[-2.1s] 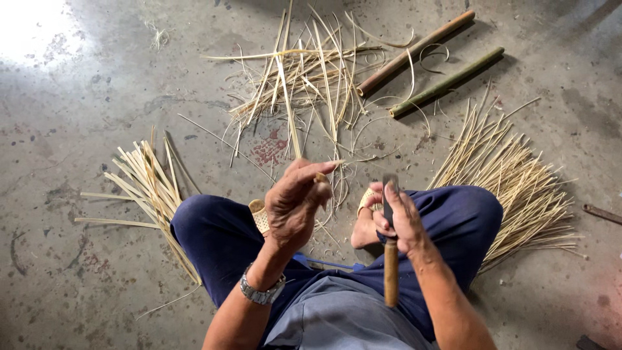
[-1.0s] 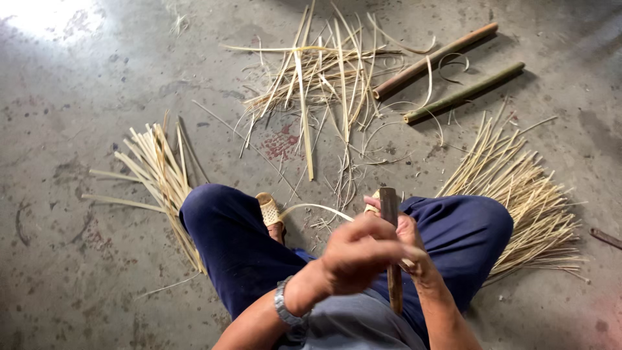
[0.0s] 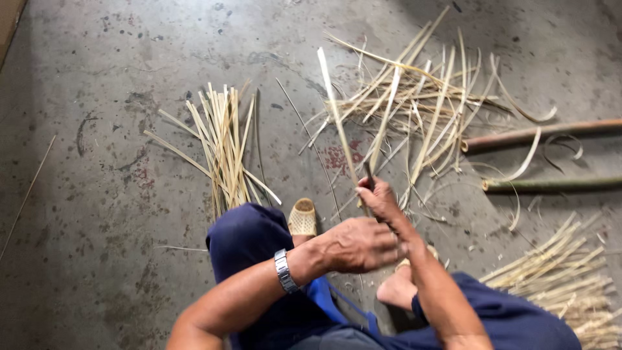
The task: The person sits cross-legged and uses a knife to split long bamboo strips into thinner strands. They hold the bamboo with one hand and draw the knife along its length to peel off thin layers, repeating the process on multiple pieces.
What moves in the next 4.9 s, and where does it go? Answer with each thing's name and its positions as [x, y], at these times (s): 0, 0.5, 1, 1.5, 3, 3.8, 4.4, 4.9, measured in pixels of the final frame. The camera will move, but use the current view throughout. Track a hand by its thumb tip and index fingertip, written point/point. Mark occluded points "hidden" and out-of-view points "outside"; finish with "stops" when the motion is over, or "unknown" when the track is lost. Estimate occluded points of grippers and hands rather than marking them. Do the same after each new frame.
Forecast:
wooden-handled knife: [377, 199] [349, 176] [370, 186] [370, 187] [416, 238] [434, 316] [456, 329] [448, 333]
thin narrow bamboo strand: [344, 141] [324, 135] [311, 120] stops
long flat bamboo strip: [391, 102] [391, 102] [391, 102] [384, 105] [408, 181] [335, 151] [337, 163] [344, 171]
left hand: [389, 257]/[404, 250] [380, 235]/[382, 229] [369, 234]/[365, 231] [362, 239]/[363, 230] [359, 195]/[352, 187] [336, 147]/[339, 146] [330, 149]/[341, 143] [331, 148]/[343, 146]
right hand: [356, 187]/[357, 185] [331, 158]/[332, 159] [360, 159]/[366, 162] [360, 156]/[368, 158] [410, 205]/[407, 204] [399, 287]/[395, 287] [428, 292]/[429, 286] [435, 295]/[428, 292]

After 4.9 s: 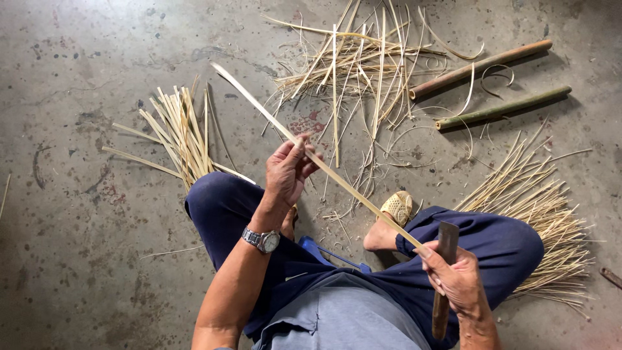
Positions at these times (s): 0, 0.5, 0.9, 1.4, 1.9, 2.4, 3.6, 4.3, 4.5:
wooden-handled knife: [444, 280] [422, 279] [411, 260] [412, 262] [374, 277] [365, 277] [374, 268] [442, 238] [479, 223]
long flat bamboo strip: [316, 160] [354, 93] [364, 179] [353, 190] [385, 211] [381, 216] [361, 225] [317, 251] [301, 243]
left hand: [297, 141]/[308, 136] [337, 109]/[340, 114] [328, 197]/[327, 208] [328, 209]/[331, 214] [332, 238]/[337, 246] [330, 257]/[331, 269] [302, 278]/[309, 285] [272, 286]/[278, 296] [262, 275]/[273, 274]
right hand: [425, 251]/[418, 250] [429, 231]/[409, 234] [411, 224]/[402, 222] [404, 231]/[391, 237] [352, 250]/[343, 223] [347, 260]/[335, 248] [357, 251]/[350, 233] [434, 197]/[431, 198] [477, 179]/[471, 173]

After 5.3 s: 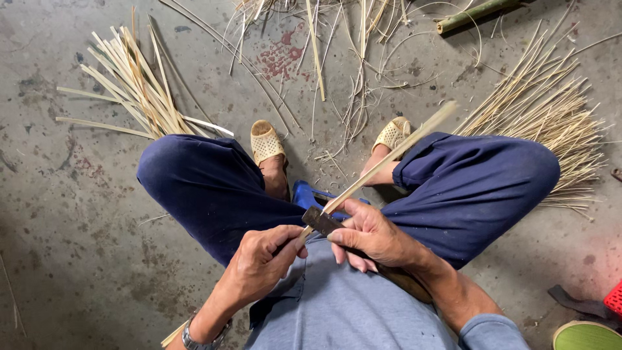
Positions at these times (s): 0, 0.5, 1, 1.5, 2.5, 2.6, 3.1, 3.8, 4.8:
wooden-handled knife: [367, 255] [372, 248] [388, 231] [406, 221] [433, 179] [428, 177] [409, 201] [385, 238] [404, 198]
long flat bamboo strip: [316, 224] [306, 234] [301, 241] [298, 243] [281, 242] [272, 243] [305, 216] [297, 237] [227, 174]
left hand: [301, 242]/[307, 241] [294, 253]/[301, 250] [284, 262]/[290, 259] [274, 265]/[284, 263] [248, 265]/[256, 270] [248, 262]/[255, 263] [317, 211]/[322, 213] [314, 226]/[321, 225] [338, 207]/[330, 181]
right hand: [334, 234]/[320, 212] [341, 222]/[329, 204] [363, 204]/[352, 185] [381, 189]/[370, 172] [413, 143]/[408, 125] [403, 144]/[401, 127] [403, 154]/[379, 150] [355, 211]/[343, 202] [386, 164]/[388, 146]

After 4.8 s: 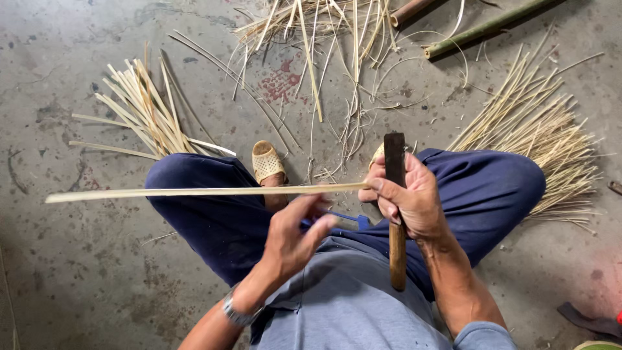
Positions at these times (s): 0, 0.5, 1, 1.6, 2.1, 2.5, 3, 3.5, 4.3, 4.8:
wooden-handled knife: [397, 211] [402, 235] [402, 197] [396, 189] [408, 208] [381, 256] [378, 258] [377, 261] [413, 231] [440, 218]
long flat bamboo strip: [228, 192] [313, 97] [394, 113] [408, 117] [393, 100] [403, 137] [412, 146] [416, 141] [380, 186] [347, 215]
left hand: [334, 220]/[326, 196] [318, 178]/[336, 173] [338, 207]/[352, 203] [336, 207]/[346, 213] [334, 190]/[343, 188] [329, 216]/[337, 219] [320, 233]/[330, 235] [314, 247]/[324, 247] [289, 270]/[298, 274] [253, 280]/[263, 287]
right hand: [378, 179]/[379, 162] [393, 192]/[370, 190] [394, 163]/[384, 152] [379, 159]/[385, 157] [411, 164]/[379, 161] [352, 226]/[339, 198] [351, 232]/[337, 214] [350, 235]/[338, 215] [392, 196]/[379, 177] [420, 176]/[411, 166]

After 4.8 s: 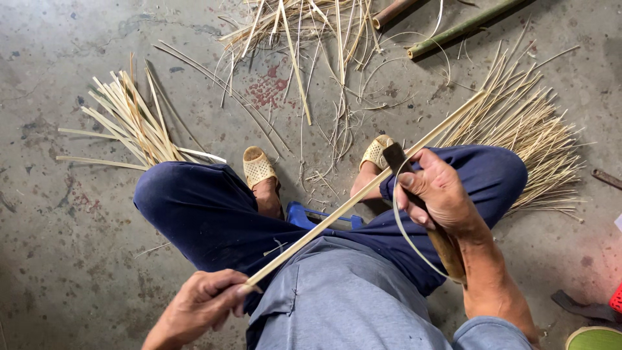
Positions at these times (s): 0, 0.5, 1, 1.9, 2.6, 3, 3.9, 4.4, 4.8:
wooden-handled knife: [426, 214] [440, 204] [449, 185] [362, 250] [380, 228] [363, 266] [368, 253] [361, 257] [369, 253]
long flat bamboo strip: [335, 216] [310, 231] [279, 198] [352, 172] [361, 171] [385, 149] [356, 187] [364, 170] [336, 178]
left hand: [245, 287]/[255, 294] [221, 293]/[226, 301] [232, 260]/[245, 252] [300, 241]/[307, 235] [287, 248]/[297, 234] [306, 237]/[311, 240] [291, 256]/[298, 253] [301, 236]/[308, 233] [291, 229]/[299, 232]
right hand: [405, 174]/[395, 164] [421, 161]/[412, 157] [435, 138]/[433, 120] [328, 227]/[315, 214] [352, 198]/[348, 190] [330, 245]/[312, 215] [334, 229]/[321, 206] [328, 237]/[315, 217] [340, 227]/[329, 208]

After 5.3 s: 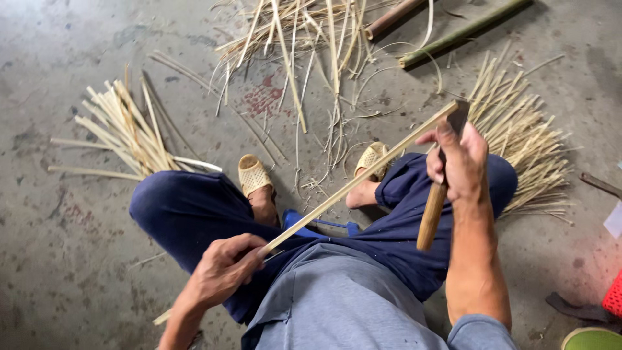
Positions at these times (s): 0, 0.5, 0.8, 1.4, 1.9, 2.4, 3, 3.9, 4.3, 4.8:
wooden-handled knife: [441, 175] [467, 180] [458, 184] [395, 222] [380, 242] [366, 263] [377, 252] [385, 240] [412, 220] [377, 234]
long flat bamboo strip: [313, 215] [283, 223] [260, 216] [279, 158] [463, 115] [422, 131] [413, 134] [404, 141] [415, 150] [412, 126]
left hand: [263, 251]/[270, 254] [234, 246]/[236, 249] [225, 222]/[225, 199] [331, 183]/[339, 171] [329, 212]/[340, 215] [314, 232]/[327, 228] [306, 250]/[321, 252] [289, 278]/[305, 278] [268, 293]/[283, 294] [305, 233]/[313, 235]
right hand: [441, 123]/[433, 120] [465, 134]/[456, 130] [446, 147]/[449, 134] [375, 198]/[375, 183] [358, 212]/[342, 191] [336, 240]/[319, 216] [354, 226]/[340, 214] [362, 214]/[348, 203] [393, 184]/[382, 176] [356, 203]/[347, 191]

